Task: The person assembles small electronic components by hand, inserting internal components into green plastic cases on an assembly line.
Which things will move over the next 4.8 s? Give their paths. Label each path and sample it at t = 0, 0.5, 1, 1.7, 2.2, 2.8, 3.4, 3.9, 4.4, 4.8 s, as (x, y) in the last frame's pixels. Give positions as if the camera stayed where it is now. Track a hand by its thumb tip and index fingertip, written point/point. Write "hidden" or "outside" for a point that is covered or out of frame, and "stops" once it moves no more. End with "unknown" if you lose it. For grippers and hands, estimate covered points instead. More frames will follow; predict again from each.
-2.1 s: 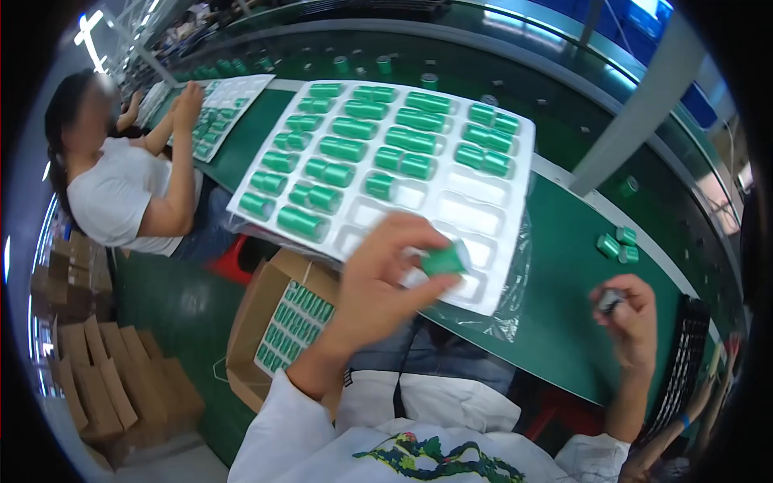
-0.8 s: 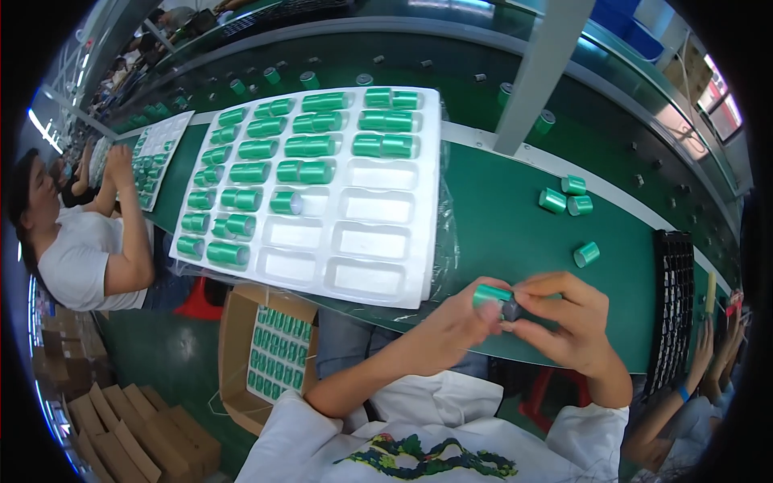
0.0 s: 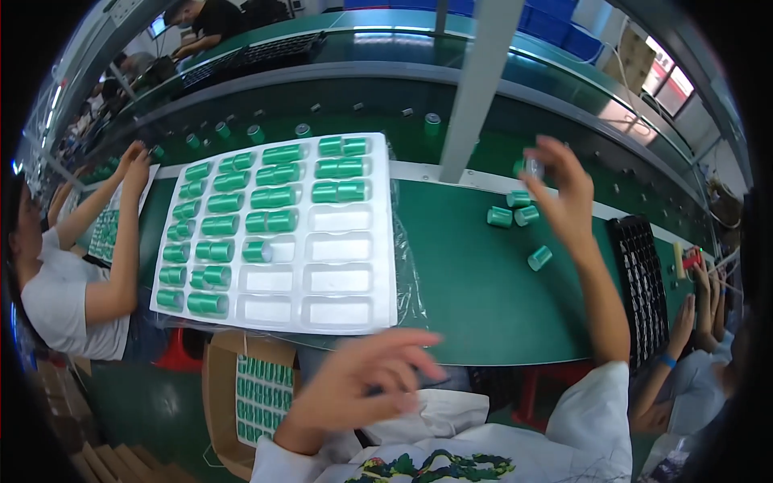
green cylindrical case: (528, 168) (497, 151) stops
green cylindrical case: (256, 251) (253, 243) (409, 293) (445, 307) (458, 312) (527, 157) stops
green cylindrical case: (257, 222) (257, 222) (257, 222) (257, 222) (257, 222) (256, 221) (348, 285) (426, 308) (455, 325) (463, 306)
small gray plug insert: hidden hidden (573, 177) (463, 314) (458, 325) hidden hidden hidden hidden hidden
small gray plug insert: hidden hidden hidden hidden hidden hidden (597, 160) (480, 265) (470, 334) (471, 318)
left hand: (417, 393)/(434, 348) (262, 248)/(245, 229) (394, 293)/(404, 261) (437, 313)/(444, 286) (472, 341)/(473, 288) (264, 238)/(259, 213) (337, 294)/(343, 246) (396, 284)/(423, 285) (446, 288)/(449, 318) (447, 285)/(459, 305)
right hand: (526, 177)/(540, 139) (563, 177)/(572, 151) (583, 176)/(561, 156) (466, 336)/(467, 301) (461, 336)/(464, 316) (537, 176)/(545, 149) (603, 157)/(591, 151) (489, 268)/(462, 239) (476, 355)/(469, 319) (477, 331)/(466, 303)

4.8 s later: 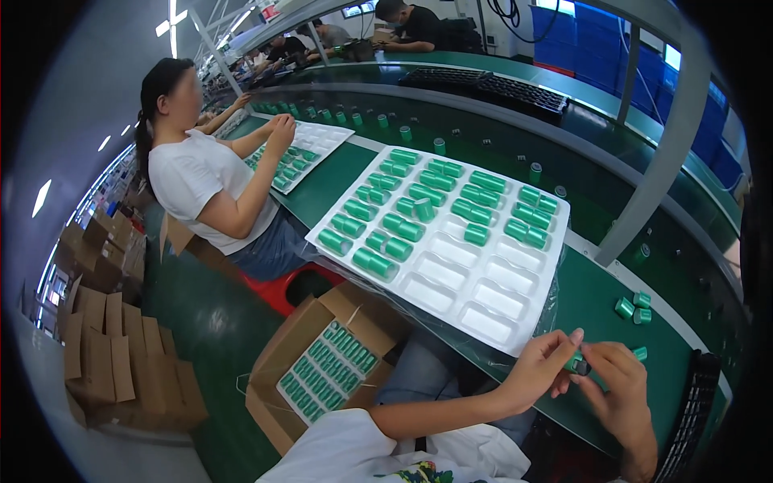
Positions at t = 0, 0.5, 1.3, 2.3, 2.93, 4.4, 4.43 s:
green cylindrical case: (575, 361) (576, 363) (592, 212) stops
green cylindrical case: (477, 234) (477, 234) (470, 235) (575, 339) (583, 345) (694, 280) (687, 277)
small gray plug insert: hidden hidden hidden (640, 312) (600, 350) hidden hidden
left hand: (576, 337)/(573, 358) (582, 389)/(584, 375) (478, 240)/(472, 226) (568, 344)/(579, 316) (575, 356)/(576, 329) (533, 271)/(546, 243) (523, 259)/(534, 231)
right hand: (578, 381)/(587, 352) (569, 389)/(581, 364) (689, 285)/(703, 265) (653, 297)/(635, 297) (595, 366)/(604, 338) (685, 276)/(698, 262) (680, 277)/(694, 264)

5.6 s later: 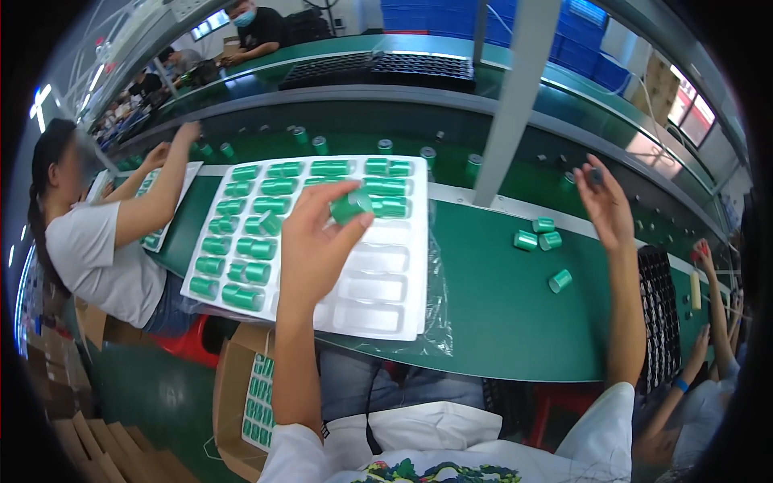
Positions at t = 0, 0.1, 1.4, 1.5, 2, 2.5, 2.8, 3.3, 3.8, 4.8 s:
green cylindrical case: (351, 206) (405, 248) (466, 287) (468, 287) (472, 293) (583, 187) (563, 184) stops
green cylindrical case: (312, 204) (312, 204) (312, 204) (312, 204) (312, 204) (314, 204) (315, 204) (337, 224) (448, 317) (464, 312)
small gray plug insert: (594, 176) (563, 198) (485, 299) (484, 301) hidden hidden hidden hidden hidden hidden
small gray plug insert: hidden hidden hidden hidden hidden hidden hidden (620, 179) (536, 278) (473, 328)
left hand: (365, 217)/(354, 186) (418, 261)/(415, 221) (488, 311)/(477, 269) (494, 315)/(481, 269) (494, 324)/(492, 283) (322, 221)/(314, 197) (321, 218)/(318, 196) (333, 228)/(332, 195) (450, 305)/(475, 269) (495, 333)/(486, 319)
right hand: (606, 173)/(587, 156) (578, 191)/(554, 173) (494, 319)/(508, 254) (497, 318)/(505, 262) (492, 314)/(489, 295) (572, 190)/(581, 174) (603, 199)/(612, 178) (620, 182)/(617, 173) (540, 297)/(540, 236) (485, 339)/(485, 319)

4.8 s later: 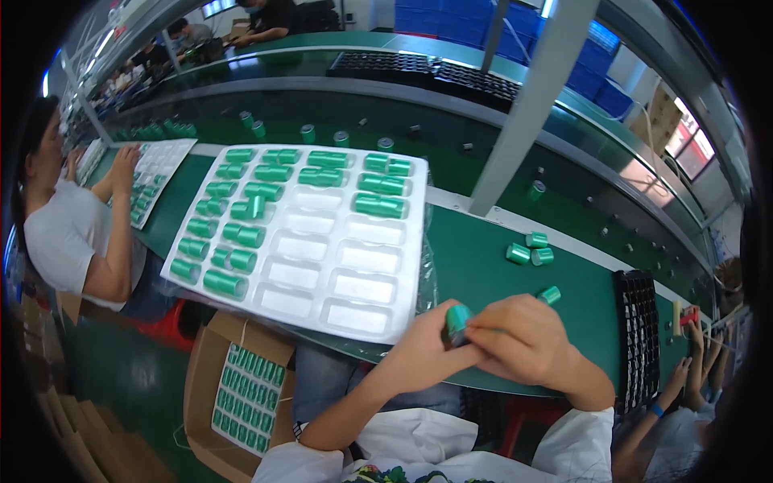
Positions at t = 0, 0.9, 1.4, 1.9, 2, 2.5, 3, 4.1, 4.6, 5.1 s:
green cylindrical case: (458, 320) (558, 209) (542, 204) stops
green cylindrical case: (309, 176) (310, 172) (310, 170) (405, 261) (435, 290) (465, 314) (457, 320) (590, 200) (515, 194) (515, 194)
green cylindrical case: (367, 203) (367, 203) (367, 203) (367, 203) (367, 203) (367, 203) (367, 203) (367, 203) (378, 202) (388, 244)
small gray plug insert: hidden hidden (588, 217) (587, 199) (543, 239) (507, 299) (474, 327) hidden hidden hidden
left hand: (482, 343)/(473, 328) (311, 192)/(311, 168) (318, 180)/(314, 158) (384, 243)/(416, 233) (406, 265)/(436, 263) (451, 280)/(472, 308) (460, 288)/(472, 320) (364, 204)/(371, 175) (368, 218)/(371, 194) (368, 257)/(395, 209)
right hand: (473, 348)/(476, 329) (559, 208)/(566, 181) (583, 221)/(588, 207) (596, 203)/(576, 191) (558, 231)/(530, 225) (496, 324)/(507, 287) (477, 349)/(480, 318) (556, 195)/(571, 176) (584, 223)/(596, 210) (627, 196)/(622, 185)

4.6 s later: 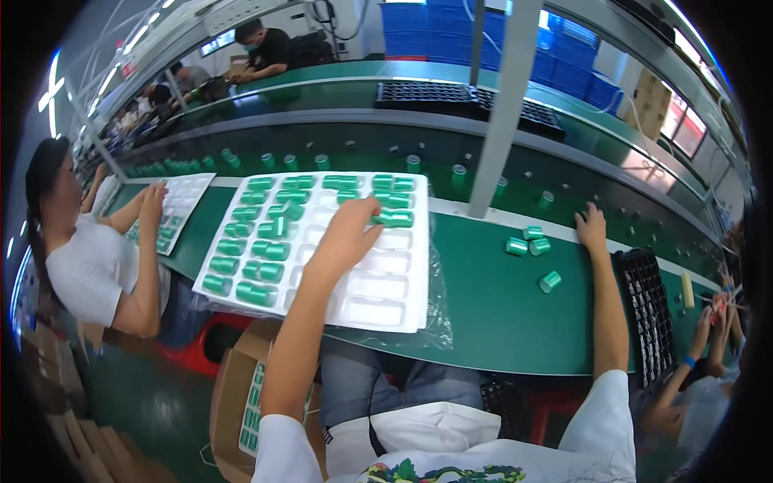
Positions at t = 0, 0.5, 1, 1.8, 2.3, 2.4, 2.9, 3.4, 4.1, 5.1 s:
green cylindrical case: (382, 217) (391, 241) (462, 306) (463, 326) (455, 303) (455, 305) (511, 215) (507, 184) stops
green cylindrical case: (402, 219) (402, 219) (402, 219) (402, 219) (402, 219) (402, 219) (402, 219) (393, 223) (435, 253) (468, 294)
small gray plug insert: hidden (600, 176) (505, 286) (482, 325) (469, 319) (464, 322) hidden hidden hidden hidden
small gray plug insert: hidden hidden hidden hidden hidden hidden hidden hidden (587, 188) (478, 294)
left hand: (374, 231)/(375, 210) (376, 250)/(394, 213) (454, 302)/(473, 279) (459, 317)/(476, 317) (488, 334)/(481, 314) (484, 335)/(480, 320) (455, 284)/(445, 259) (391, 234)/(393, 214) (439, 257)/(439, 231) (478, 302)/(477, 279)
right hand: (575, 214)/(585, 200) (606, 178)/(600, 170) (506, 307)/(509, 264) (485, 348)/(493, 314) (475, 328)/(479, 308) (477, 329)/(475, 309) (512, 232)/(520, 201) (545, 201)/(554, 184) (588, 192)/(587, 180) (482, 314)/(484, 284)

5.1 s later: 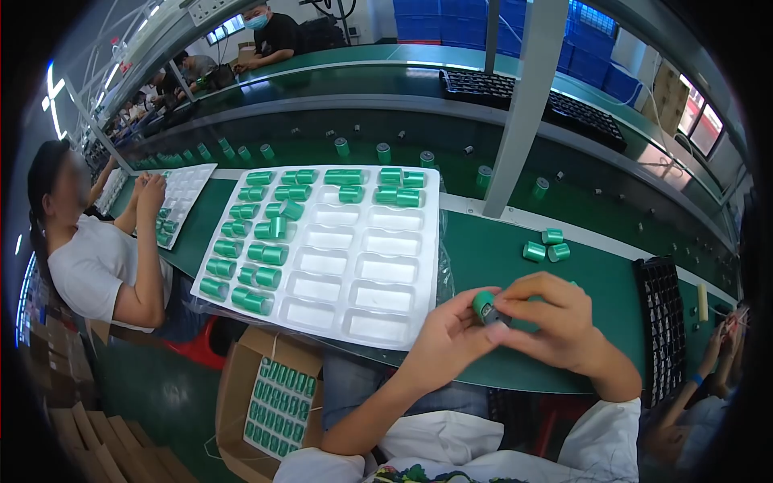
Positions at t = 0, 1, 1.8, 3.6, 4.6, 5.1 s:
green cylindrical case: (486, 304) (575, 200) (575, 200) (575, 200) (575, 200) hidden
green cylindrical case: (385, 196) (386, 192) (412, 224) (484, 315) (572, 193) (562, 196)
small gray plug insert: hidden hidden (608, 201) (498, 324) hidden hidden
left hand: (495, 323)/(497, 294) (387, 216)/(392, 188) (418, 241)/(416, 208) (483, 313)/(489, 305) (432, 219)/(438, 191) (406, 203)/(407, 188)
right hand: (499, 338)/(504, 306) (590, 211)/(599, 184) (618, 196)/(607, 196) (494, 344)/(505, 313) (574, 198)/(585, 181) (631, 224)/(636, 217)

